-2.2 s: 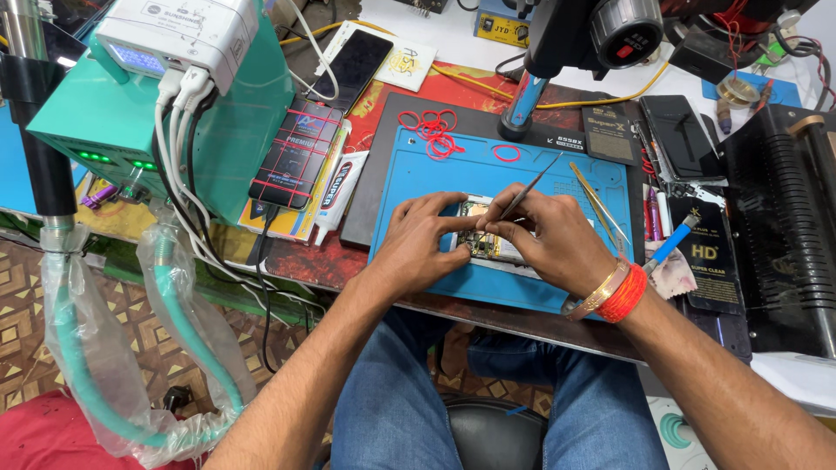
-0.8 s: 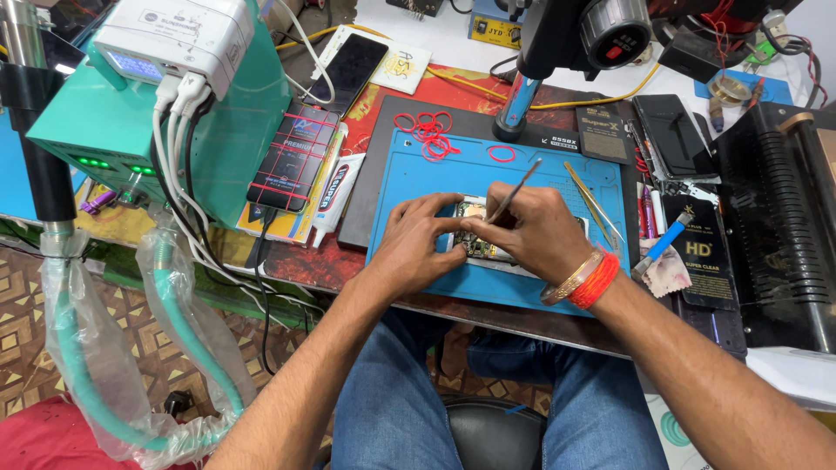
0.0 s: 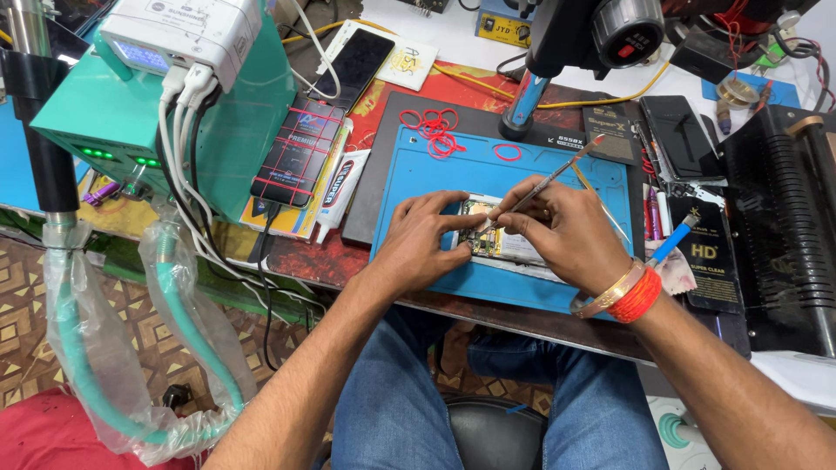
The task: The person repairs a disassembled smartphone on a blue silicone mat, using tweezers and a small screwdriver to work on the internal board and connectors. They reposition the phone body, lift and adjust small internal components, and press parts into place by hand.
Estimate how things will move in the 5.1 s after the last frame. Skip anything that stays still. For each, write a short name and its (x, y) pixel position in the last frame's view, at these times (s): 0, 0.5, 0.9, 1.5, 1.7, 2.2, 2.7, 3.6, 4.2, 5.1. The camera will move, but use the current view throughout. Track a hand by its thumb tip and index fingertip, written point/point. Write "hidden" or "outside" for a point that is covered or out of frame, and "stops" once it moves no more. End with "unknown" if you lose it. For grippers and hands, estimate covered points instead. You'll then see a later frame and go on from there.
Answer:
flat metal pry tool: (538, 187) (533, 190) (526, 197) (513, 193) (518, 188) (533, 189) (525, 195) (499, 203) (501, 190) (546, 189)
right hand: (503, 220)/(504, 214) (492, 227)/(501, 221) (487, 232)/(496, 223) (474, 227)/(499, 223) (479, 218)/(502, 218) (496, 223)/(502, 212) (496, 224)/(499, 212) (480, 232)/(483, 216) (471, 229)/(488, 215) (509, 214)/(514, 208)

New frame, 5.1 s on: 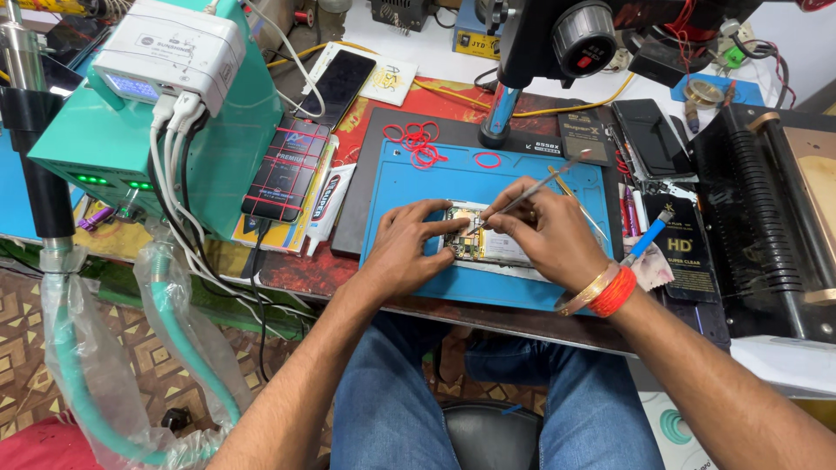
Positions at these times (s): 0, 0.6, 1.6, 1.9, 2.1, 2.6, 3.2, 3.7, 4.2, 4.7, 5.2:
flat metal pry tool: (528, 193) (510, 200) (488, 204) (483, 201) (499, 186) (508, 200) (502, 200) (491, 202) (477, 203) (506, 185) (562, 161)
right hand: (494, 219)/(499, 213) (483, 230)/(481, 220) (468, 236)/(475, 222) (460, 236)/(474, 223) (465, 227)/(481, 216) (474, 233)/(482, 224) (472, 235)/(474, 227) (462, 238)/(469, 229) (453, 239)/(462, 224) (474, 214)/(486, 211) (559, 198)/(565, 198)

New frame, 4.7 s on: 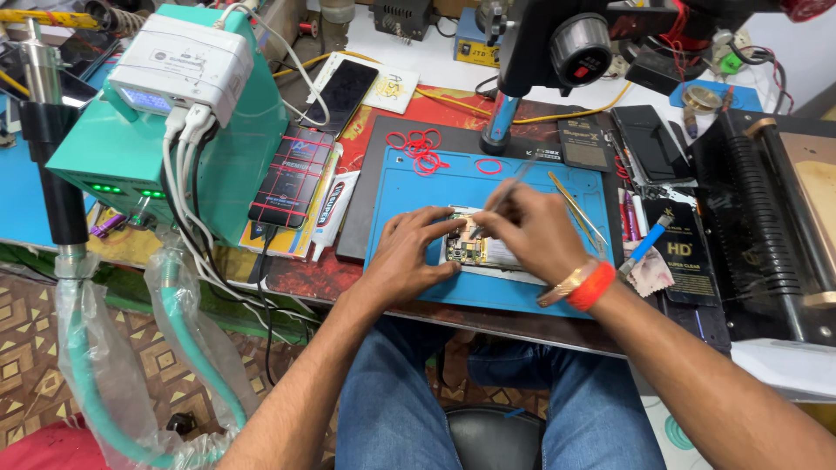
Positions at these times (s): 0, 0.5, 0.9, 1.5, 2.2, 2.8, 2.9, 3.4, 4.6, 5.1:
flat metal pry tool: (507, 191) (562, 166) (583, 194) (576, 198) (548, 191) (546, 191) (546, 191) (547, 193) stops
brass-coloured tweezers: (576, 211) (576, 211) (576, 211) (576, 211) (576, 211) (576, 211) (576, 211) (576, 211) (531, 192) (507, 206)
left hand: (454, 271)/(460, 221) (453, 270)/(457, 224) (419, 225)/(418, 208) (394, 189)/(388, 186) (449, 229)/(452, 208) (444, 230)/(454, 206) (442, 225)/(453, 198) (448, 229)/(444, 223) (447, 240)/(433, 198) (450, 246)/(436, 201)
right hand: (476, 219)/(488, 216) (560, 202)/(566, 202) (596, 216)/(604, 207) (592, 219)/(598, 209) (567, 220)/(572, 208) (565, 221)/(570, 209) (565, 222)/(572, 210) (565, 221)/(570, 209) (519, 207)/(521, 188) (494, 223)/(494, 211)

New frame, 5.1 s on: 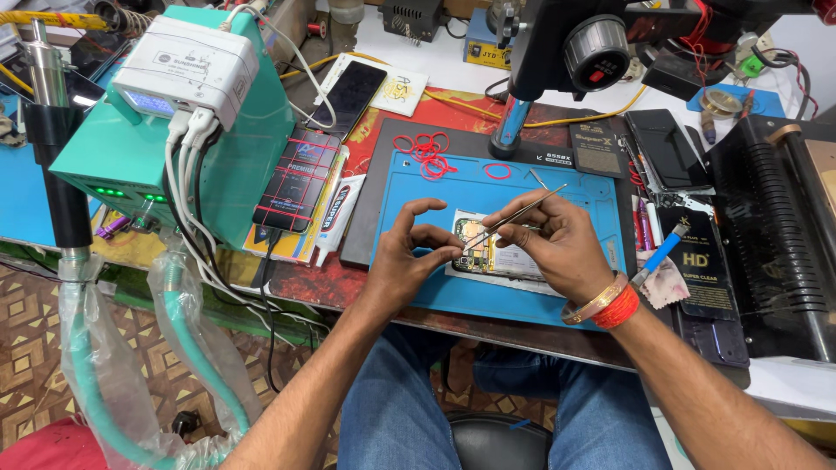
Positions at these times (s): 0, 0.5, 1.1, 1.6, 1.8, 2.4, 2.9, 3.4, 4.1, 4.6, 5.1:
flat metal pry tool: (562, 204) (562, 204) (562, 204) (562, 204) (562, 204) (562, 204) (562, 204) (562, 204) (562, 204) (564, 211) (566, 187)
brass-coloured tweezers: (516, 215) (506, 219) (507, 207) (496, 209) (493, 210) (490, 211) (493, 211) (508, 203) (592, 203) (589, 211) (589, 211)
left hand: (456, 251)/(443, 206) (458, 254)/(448, 207) (459, 249)/(445, 199) (445, 236)/(441, 199) (446, 236)/(442, 199) (463, 234)/(449, 199) (460, 237)/(448, 200) (461, 232)/(448, 199) (462, 235)/(450, 200) (455, 231)/(449, 201) (453, 228)/(448, 199)
right hand: (502, 229)/(502, 217) (498, 231)/(497, 218) (497, 220)/(499, 208) (494, 219)/(492, 206) (494, 219)/(493, 207) (488, 220)/(486, 210) (490, 220)/(487, 209) (503, 211)/(500, 198) (600, 212)/(601, 197) (575, 225)/(587, 220) (586, 217)/(594, 210)

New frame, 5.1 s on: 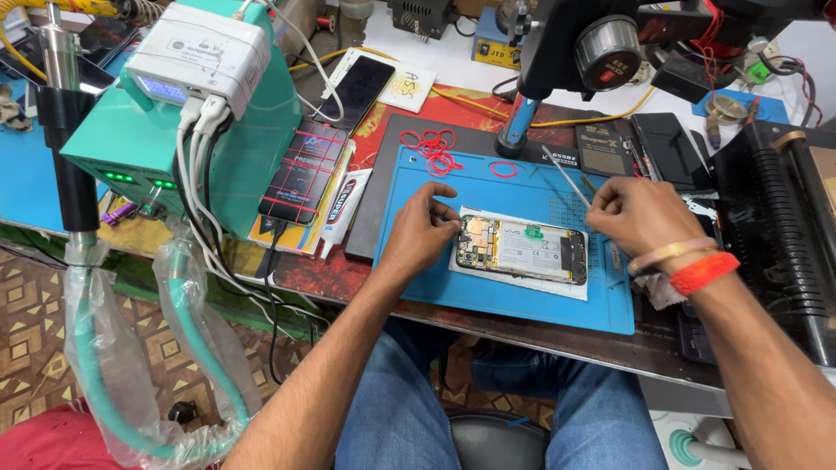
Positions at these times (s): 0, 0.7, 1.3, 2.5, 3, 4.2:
flat metal pry tool: (572, 185) (511, 181) (504, 182) (493, 179) (491, 181) (497, 172)
left hand: (455, 226)/(452, 196) (454, 235)/(467, 224) (451, 238)/(470, 228) (451, 223)/(459, 207) (474, 224)/(472, 184) (478, 223)/(466, 177)
right hand: (589, 218)/(597, 212) (490, 212)/(495, 202) (485, 215)/(489, 206) (470, 214)/(488, 203) (467, 215)/(482, 206) (477, 202)/(479, 195)

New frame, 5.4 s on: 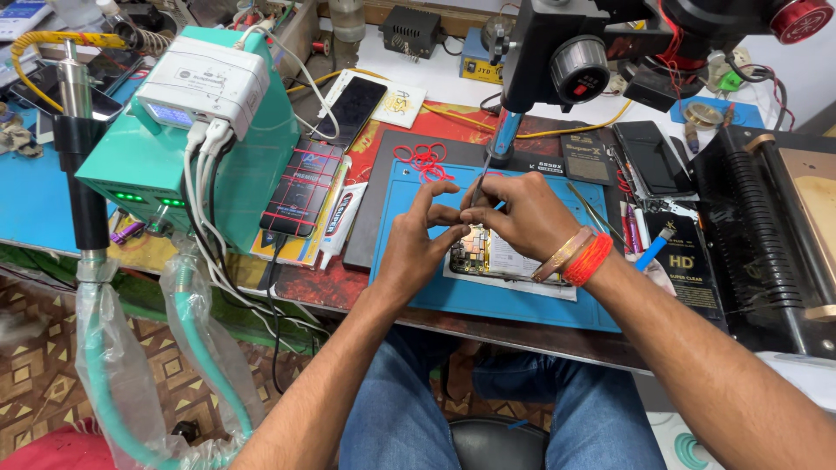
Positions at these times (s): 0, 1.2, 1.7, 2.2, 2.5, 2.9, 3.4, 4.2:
flat metal pry tool: (479, 181) (486, 188) (477, 186) (478, 184) (462, 188) (470, 190) (470, 198) (561, 198)
left hand: (466, 231)/(455, 190) (464, 230)/(456, 191) (463, 233)/(456, 197) (459, 229)/(454, 198) (461, 234)/(453, 199) (460, 232)/(455, 191) (461, 234)/(456, 192) (436, 260)/(460, 242)
right hand: (466, 214)/(471, 207) (469, 218)/(467, 211) (459, 217)/(470, 211) (464, 220)/(468, 214) (454, 218)/(472, 214) (456, 223)/(463, 214) (460, 225)/(468, 215) (528, 219)/(533, 219)

